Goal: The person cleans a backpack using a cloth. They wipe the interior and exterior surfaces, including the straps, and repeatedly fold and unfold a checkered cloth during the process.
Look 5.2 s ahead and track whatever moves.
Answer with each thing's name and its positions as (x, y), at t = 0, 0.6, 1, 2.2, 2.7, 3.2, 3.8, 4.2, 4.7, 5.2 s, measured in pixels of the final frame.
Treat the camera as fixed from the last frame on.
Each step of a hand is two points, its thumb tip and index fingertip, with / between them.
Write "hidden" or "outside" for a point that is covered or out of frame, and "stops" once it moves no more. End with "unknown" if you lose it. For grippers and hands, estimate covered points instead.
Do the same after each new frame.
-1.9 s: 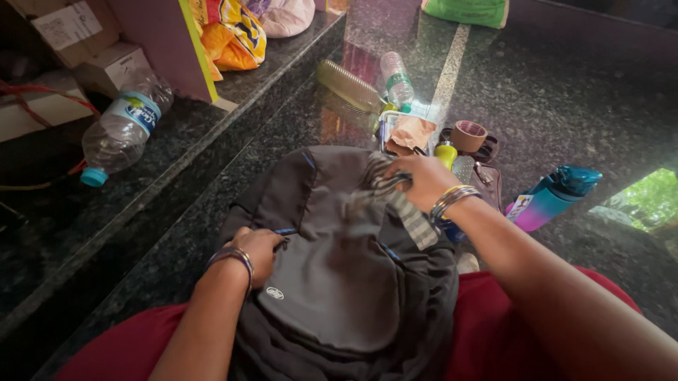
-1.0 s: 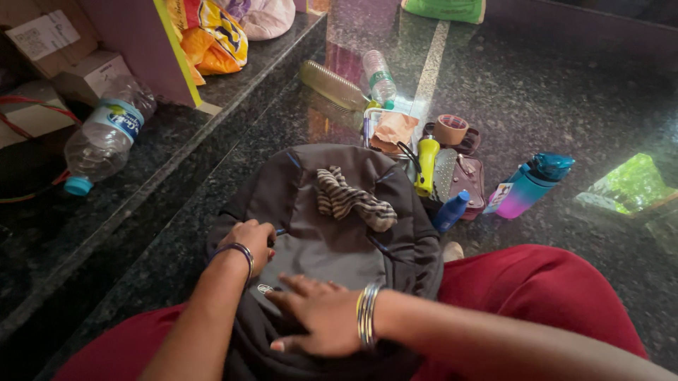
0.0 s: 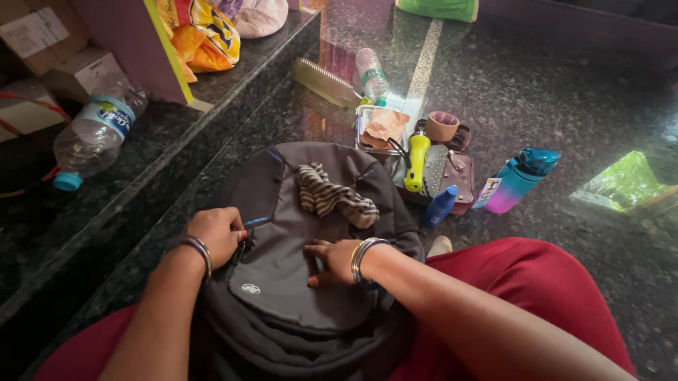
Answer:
left hand: (244, 230)/(238, 230) (238, 201)/(239, 206) (253, 251)/(229, 229) (226, 253)/(222, 251) (274, 204)/(242, 180) (254, 219)/(261, 210) (261, 226)/(255, 223) (243, 214)/(236, 218) (287, 239)/(291, 230) (248, 181)/(236, 174)
right hand: (311, 285)/(306, 247) (251, 327)/(249, 290) (261, 320)/(250, 297) (265, 296)/(271, 287) (266, 226)/(271, 207) (271, 226)/(272, 219) (257, 278)/(264, 271) (288, 359)/(288, 342) (319, 233)/(312, 227) (390, 222)/(382, 221)

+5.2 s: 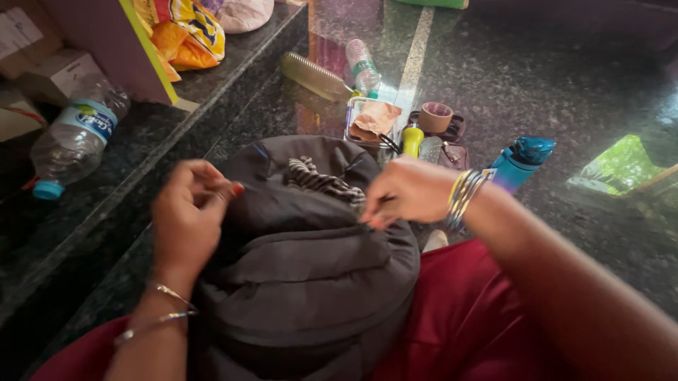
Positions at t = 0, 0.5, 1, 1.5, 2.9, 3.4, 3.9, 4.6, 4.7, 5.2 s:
dark gray backpack: (305, 256) (299, 244) (298, 250) (291, 250) (296, 250) (303, 253) (295, 254) (296, 257) (298, 258) (308, 264)
left hand: (229, 182)/(215, 175) (240, 129)/(219, 121) (302, 191)/(289, 161) (332, 297)/(338, 259) (326, 332)/(346, 336) (238, 217)/(236, 213) (263, 276)/(238, 225) (325, 281)/(316, 243) (348, 318)/(346, 262) (348, 325)/(361, 293)
right hand: (376, 219)/(368, 218) (376, 204)/(373, 202) (349, 177)/(369, 181) (381, 164)/(385, 171) (355, 186)/(352, 176) (367, 239)/(361, 230) (366, 260)/(365, 256) (380, 251)/(373, 253) (385, 252)/(381, 252) (363, 301)/(364, 310)

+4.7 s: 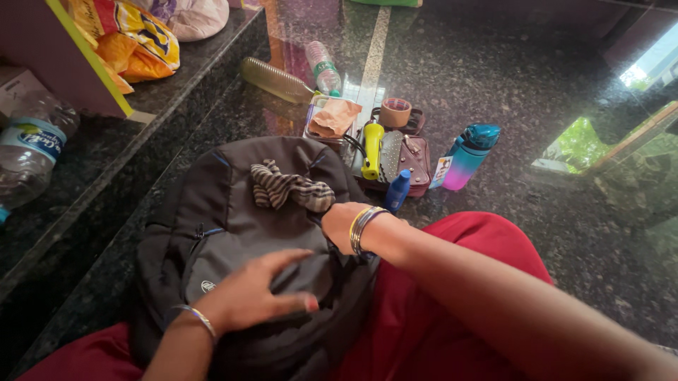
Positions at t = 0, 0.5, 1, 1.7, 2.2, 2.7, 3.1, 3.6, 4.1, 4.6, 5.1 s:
left hand: (308, 307)/(306, 254) (302, 313)/(316, 281) (309, 282)/(307, 269) (195, 250)/(191, 245) (205, 247)/(207, 246) (158, 233)/(159, 230) (156, 230)/(160, 228) (164, 237)/(156, 232) (181, 230)/(187, 230) (232, 260)/(219, 226) (208, 265)/(134, 240)
right hand: (346, 241)/(342, 242) (316, 289)/(320, 297) (326, 284)/(305, 265) (314, 201)/(315, 193) (249, 248)/(253, 232) (254, 233)/(255, 230) (225, 252)/(247, 236) (210, 266)/(218, 251) (212, 315)/(210, 304) (275, 249)/(264, 223) (299, 205)/(273, 171)

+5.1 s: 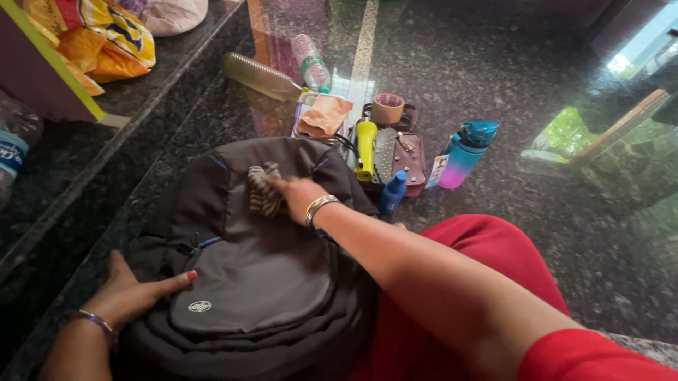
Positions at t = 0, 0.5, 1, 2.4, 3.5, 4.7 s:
checkered cloth: (268, 189) (287, 284) (281, 192) (94, 199) (308, 198) (309, 118)
left hand: (194, 277)/(113, 254) (185, 282)/(158, 253) (181, 280)/(138, 252) (171, 272)/(163, 242) (179, 264)/(149, 242) (185, 268)/(157, 241)
right hand: (288, 208)/(260, 174) (305, 255)/(300, 247) (316, 219)/(309, 183) (190, 204)/(169, 201) (331, 175)/(335, 174) (341, 139)/(340, 111)

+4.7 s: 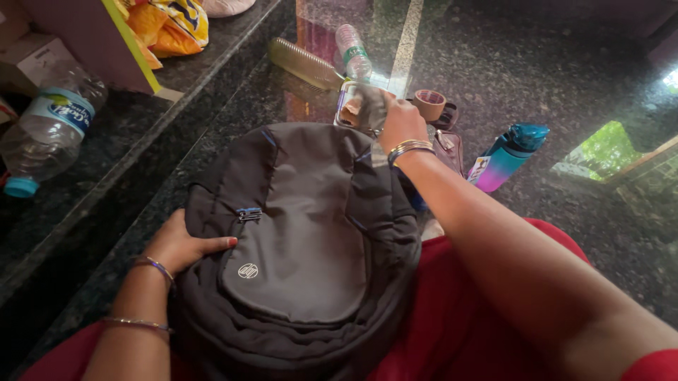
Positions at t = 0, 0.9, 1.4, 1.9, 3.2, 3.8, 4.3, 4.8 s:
checkered cloth: (371, 109) (358, 142) (191, 197) (380, 133) (205, 256) (366, 137) (298, 253) (330, 237)
left hand: (234, 242)/(208, 215) (227, 240)/(193, 220) (217, 241)/(203, 231) (232, 245)/(195, 218) (211, 216)/(189, 219) (230, 240)/(192, 217) (236, 219)/(215, 180) (294, 322)/(303, 279)
right hand: (388, 134)/(391, 106) (370, 151)/(361, 142) (249, 250)/(199, 228) (349, 141)/(362, 134) (272, 307)/(228, 282) (397, 143)/(376, 128) (337, 236)/(300, 214) (370, 244)/(339, 215)

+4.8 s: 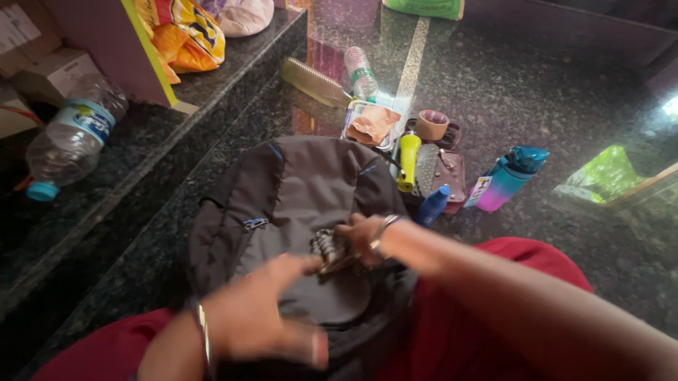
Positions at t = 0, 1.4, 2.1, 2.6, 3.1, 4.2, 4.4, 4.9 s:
dark gray backpack: (304, 254) (347, 233) (353, 232) (311, 229) (306, 220) (331, 246) (323, 237) (292, 235)
checkered cloth: (333, 251) (389, 164) (279, 214) (352, 212) (403, 154) (359, 179) (374, 167) (360, 163)
left hand: (293, 333)/(304, 291) (271, 270)/(244, 206) (264, 219)/(270, 192) (236, 226)/(239, 210) (219, 256)/(225, 236) (362, 228)/(361, 101) (356, 213)/(349, 83) (218, 220)/(219, 87)
right hand: (371, 261)/(342, 230) (410, 201)/(375, 175) (210, 233)/(220, 203) (372, 293)/(366, 217) (404, 214)/(416, 155) (373, 239)/(370, 169) (378, 226)/(380, 173) (341, 215)/(361, 197)

